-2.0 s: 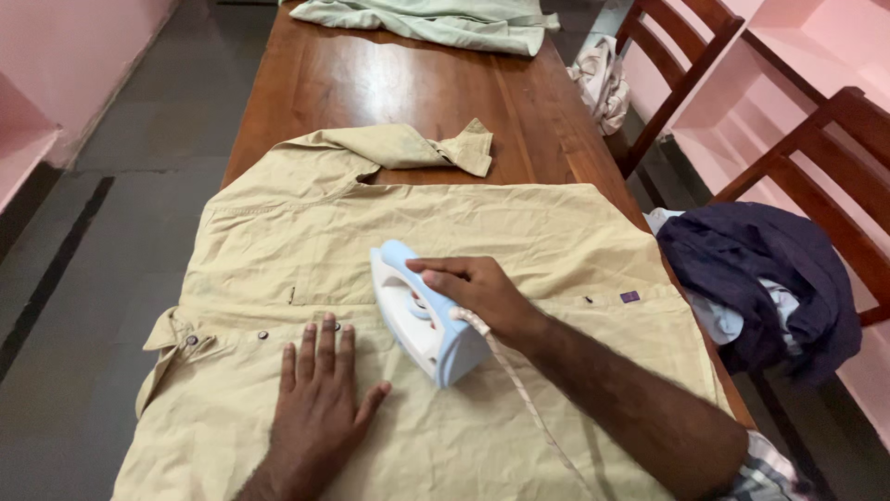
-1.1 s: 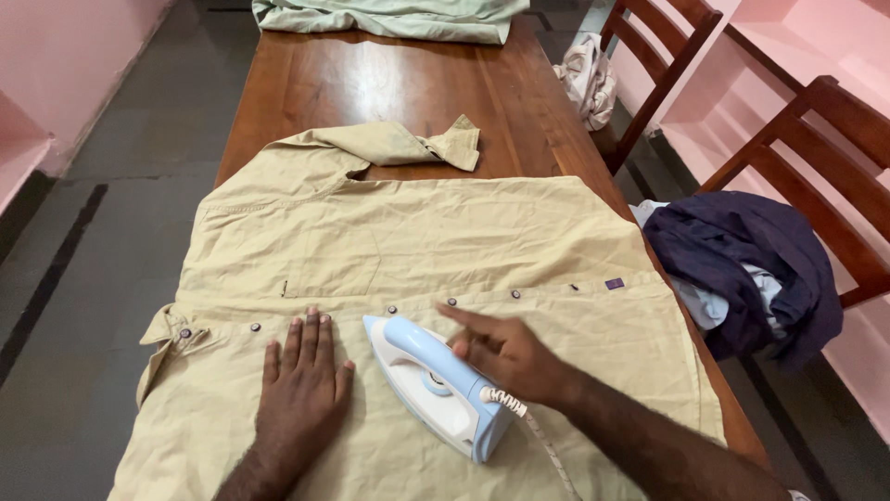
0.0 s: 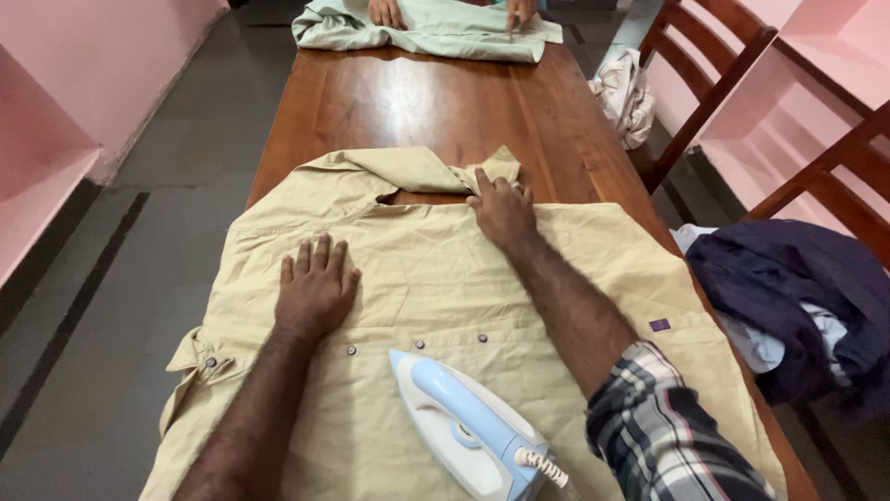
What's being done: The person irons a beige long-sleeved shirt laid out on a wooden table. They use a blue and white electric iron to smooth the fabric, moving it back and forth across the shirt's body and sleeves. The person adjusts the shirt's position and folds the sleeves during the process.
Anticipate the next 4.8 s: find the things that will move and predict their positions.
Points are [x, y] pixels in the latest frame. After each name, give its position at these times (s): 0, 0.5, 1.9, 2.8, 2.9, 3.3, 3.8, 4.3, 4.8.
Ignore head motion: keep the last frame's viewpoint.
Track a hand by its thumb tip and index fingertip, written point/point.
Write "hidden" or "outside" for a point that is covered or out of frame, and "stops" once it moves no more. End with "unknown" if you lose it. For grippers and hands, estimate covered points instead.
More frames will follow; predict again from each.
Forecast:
beige long-sleeved shirt: [445, 341] [451, 353] [453, 376] [455, 379] [456, 381] [452, 373] [445, 375] [451, 381] [451, 382]
left hand: [356, 272]/[340, 241] [357, 270]/[339, 240] [276, 294]/[271, 275] [265, 292]/[274, 282] [263, 297]/[275, 283] [231, 297]/[249, 285] [244, 305]/[232, 291] [287, 305]/[299, 295] [275, 316]/[268, 294]
right hand: [467, 199]/[479, 169] [572, 155]/[568, 139] [604, 300]/[609, 276] [602, 307]/[580, 264] [613, 306]/[591, 264] [649, 292]/[627, 268] [668, 298]/[638, 266] [619, 301]/[592, 278] [643, 309]/[615, 284]

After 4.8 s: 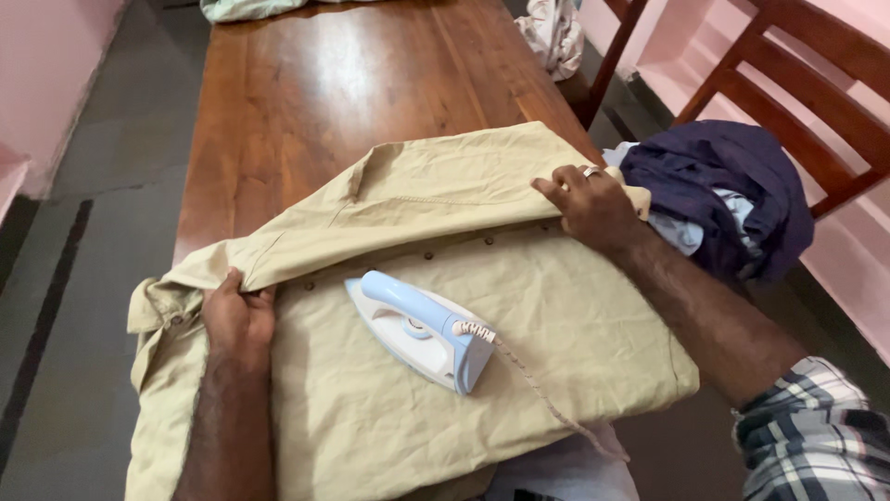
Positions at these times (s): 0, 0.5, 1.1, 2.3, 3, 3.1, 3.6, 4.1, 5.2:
blue and white electric iron: [419, 328] [419, 328] [419, 328] [401, 254] [342, 257] [351, 254] [397, 228] [384, 243] [401, 257]
left hand: [232, 268]/[222, 250] [229, 271]/[220, 253] [226, 274]/[212, 256] [305, 273]/[264, 235] [318, 291]/[269, 261] [319, 292]/[268, 263] [325, 295]/[250, 268] [291, 294]/[254, 268] [288, 295]/[248, 269]
right hand: [560, 202]/[531, 184] [576, 242]/[550, 217] [623, 280]/[605, 280] [403, 244]/[375, 199] [327, 236]/[312, 211] [337, 233]/[322, 204] [387, 211]/[367, 188] [377, 225]/[354, 201] [401, 248]/[375, 218]

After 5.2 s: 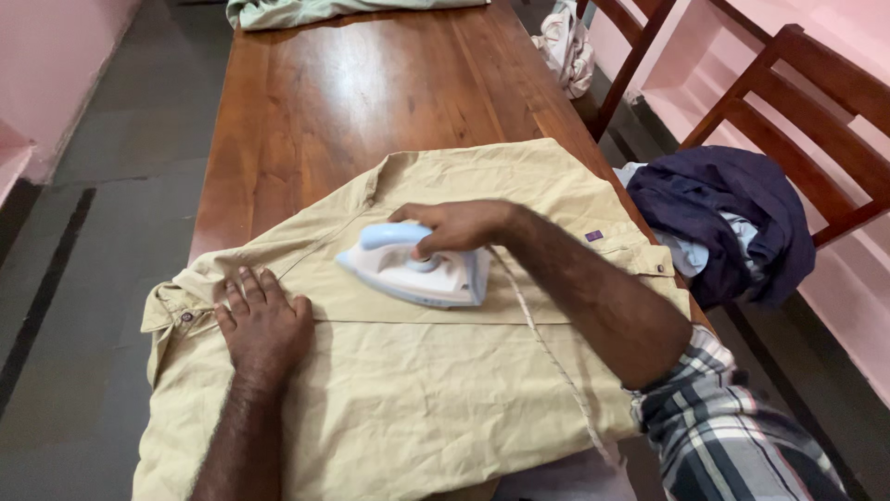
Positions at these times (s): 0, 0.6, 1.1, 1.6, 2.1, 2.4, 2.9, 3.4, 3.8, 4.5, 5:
blue and white electric iron: [417, 267] [452, 270] [460, 277] [502, 269] [513, 274] [516, 294] [556, 276] [591, 293] [603, 300] [635, 274] [423, 256]
left hand: [299, 299]/[260, 270] [365, 281]/[344, 244] [371, 286]/[345, 243] [368, 286]/[343, 243] [386, 271]/[371, 235] [405, 272]/[379, 235] [404, 271]/[379, 234] [403, 271]/[377, 233] [403, 270]/[377, 231] [401, 271]/[362, 232] [320, 276]/[292, 248]
right hand: [418, 258]/[393, 227] [456, 265]/[433, 233] [460, 268]/[437, 240] [506, 265]/[481, 229] [511, 269]/[492, 233] [523, 291]/[506, 254] [549, 267]/[547, 241] [589, 289]/[570, 260] [605, 295]/[583, 249] [623, 263]/[623, 230] [409, 249]/[403, 222]

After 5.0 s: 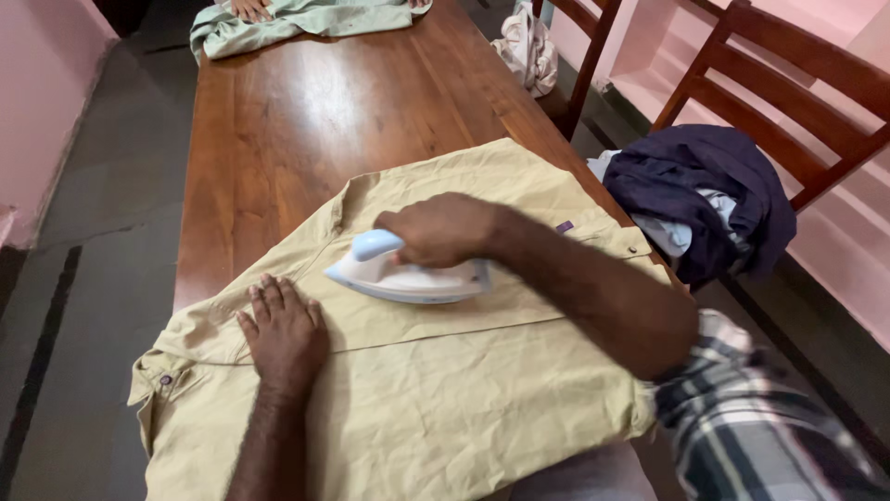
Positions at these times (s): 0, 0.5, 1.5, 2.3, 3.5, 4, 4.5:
blue and white electric iron: [410, 270] [399, 255] [364, 247] [398, 290] [489, 260] [510, 270] [545, 272]
left hand: [313, 302]/[281, 277] [307, 307]/[279, 280] [292, 303]/[247, 285] [289, 306]/[240, 290] [382, 287]/[357, 256] stops
right hand: [395, 265]/[387, 238] [382, 244]/[381, 222] [337, 234]/[342, 216] [384, 280]/[371, 261] [477, 250]/[468, 224] [505, 264]/[490, 243] [542, 265]/[526, 236]

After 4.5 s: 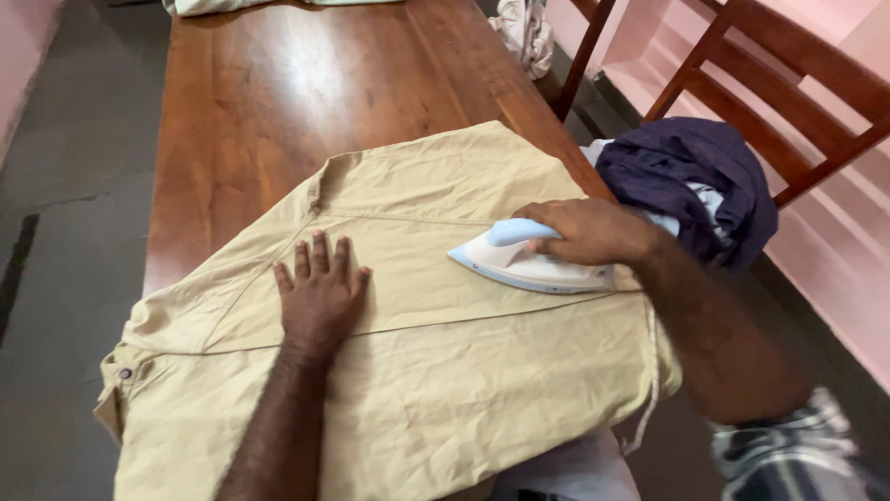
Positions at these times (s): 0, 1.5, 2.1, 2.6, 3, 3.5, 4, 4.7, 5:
blue and white electric iron: [534, 259] [517, 251] [436, 244] [406, 263] [433, 266] [372, 269] [361, 242] [386, 226] [364, 281]
left hand: [365, 270]/[340, 236] [355, 269]/[331, 236] [306, 273]/[284, 242] [296, 273]/[273, 242] [298, 272]/[274, 240] [249, 283]/[228, 248] [244, 281]/[231, 254] [255, 278]/[226, 254] [255, 278]/[227, 255]
right hand: [532, 251]/[516, 221] [507, 239]/[497, 212] [419, 236]/[418, 208] [387, 254]/[385, 226] [421, 257]/[412, 230] [353, 257]/[355, 232] [338, 229]/[341, 202] [364, 212]/[366, 192] [340, 270]/[336, 248]

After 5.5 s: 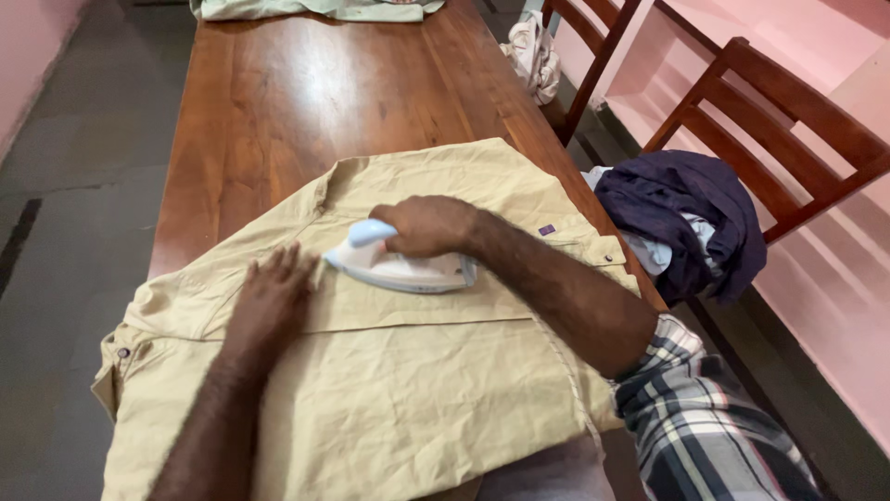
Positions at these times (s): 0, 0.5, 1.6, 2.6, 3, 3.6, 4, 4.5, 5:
blue and white electric iron: [400, 259] [440, 248] [460, 245] [469, 249] [492, 250] [537, 281] [541, 260] [480, 270] [531, 252]
left hand: [303, 287]/[309, 256] [328, 296]/[309, 255] [340, 306]/[308, 254] [340, 305]/[309, 253] [340, 304]/[309, 253] [337, 306]/[305, 253] [319, 301]/[282, 253] [325, 305]/[283, 252] [328, 307]/[285, 252]
right hand: [388, 248]/[375, 227] [431, 237]/[422, 215] [451, 232]/[449, 207] [461, 239]/[452, 214] [490, 241]/[474, 214] [539, 267]/[519, 239] [533, 251]/[523, 222] [474, 260]/[461, 238] [523, 244]/[508, 219]

